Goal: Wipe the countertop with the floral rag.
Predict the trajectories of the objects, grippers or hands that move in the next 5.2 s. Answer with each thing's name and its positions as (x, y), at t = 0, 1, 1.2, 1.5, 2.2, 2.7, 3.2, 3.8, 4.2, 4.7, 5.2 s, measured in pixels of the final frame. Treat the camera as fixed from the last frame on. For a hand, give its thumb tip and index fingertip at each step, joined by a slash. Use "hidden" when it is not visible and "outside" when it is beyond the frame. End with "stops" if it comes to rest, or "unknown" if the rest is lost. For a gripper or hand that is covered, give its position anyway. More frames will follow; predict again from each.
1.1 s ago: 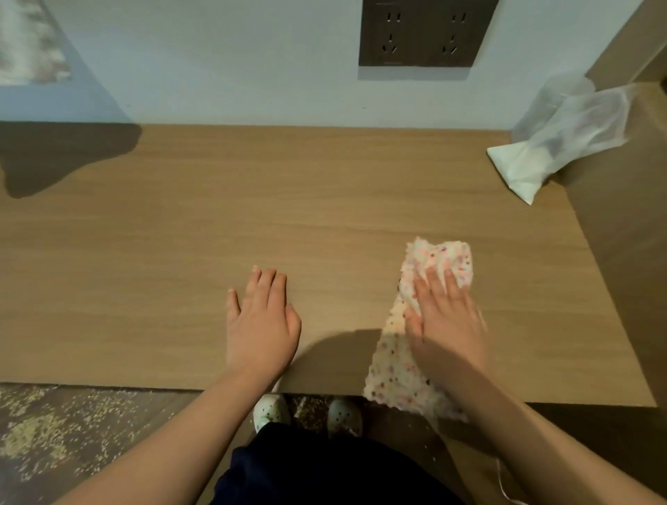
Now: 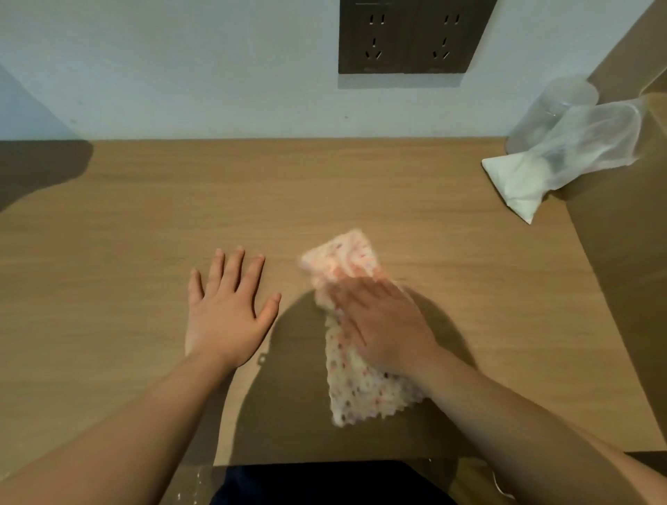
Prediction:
pink floral rag: (362, 328) (321, 243) (395, 201) (332, 287) (414, 308) (488, 368) (408, 369) (244, 421) (272, 339) (221, 375) outside
left hand: (275, 291)/(257, 250) (275, 294)/(257, 263) (276, 294)/(259, 262) (261, 288)/(249, 255) (273, 297)/(257, 260) (285, 362)/(275, 303) (272, 366)/(271, 313) (141, 415)/(159, 366) (36, 449)/(58, 372) (25, 444)/(54, 373) outside
right hand: (341, 312)/(328, 279) (305, 237)/(283, 217) (379, 183)/(384, 159) (306, 293)/(284, 253) (396, 285)/(394, 250) (466, 332)/(503, 298) (392, 340)/(391, 295) (223, 437)/(219, 394) (248, 310)/(259, 270) (201, 345)/(202, 314) outside

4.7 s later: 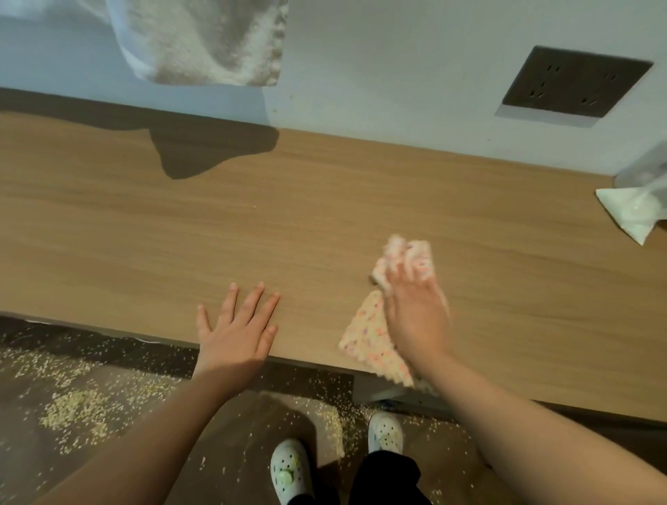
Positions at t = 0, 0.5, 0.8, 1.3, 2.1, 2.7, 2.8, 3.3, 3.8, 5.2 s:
pink floral rag: (394, 314) (268, 346) (226, 280) (126, 226) outside outside outside outside outside outside
left hand: (273, 326)/(273, 285) (262, 310)/(273, 301) (202, 253)/(211, 252) (77, 232)/(94, 218) outside outside outside outside outside outside
right hand: (386, 285)/(378, 265) (261, 289)/(264, 303) (227, 279)/(239, 271) (159, 201)/(137, 196) outside outside outside outside outside outside

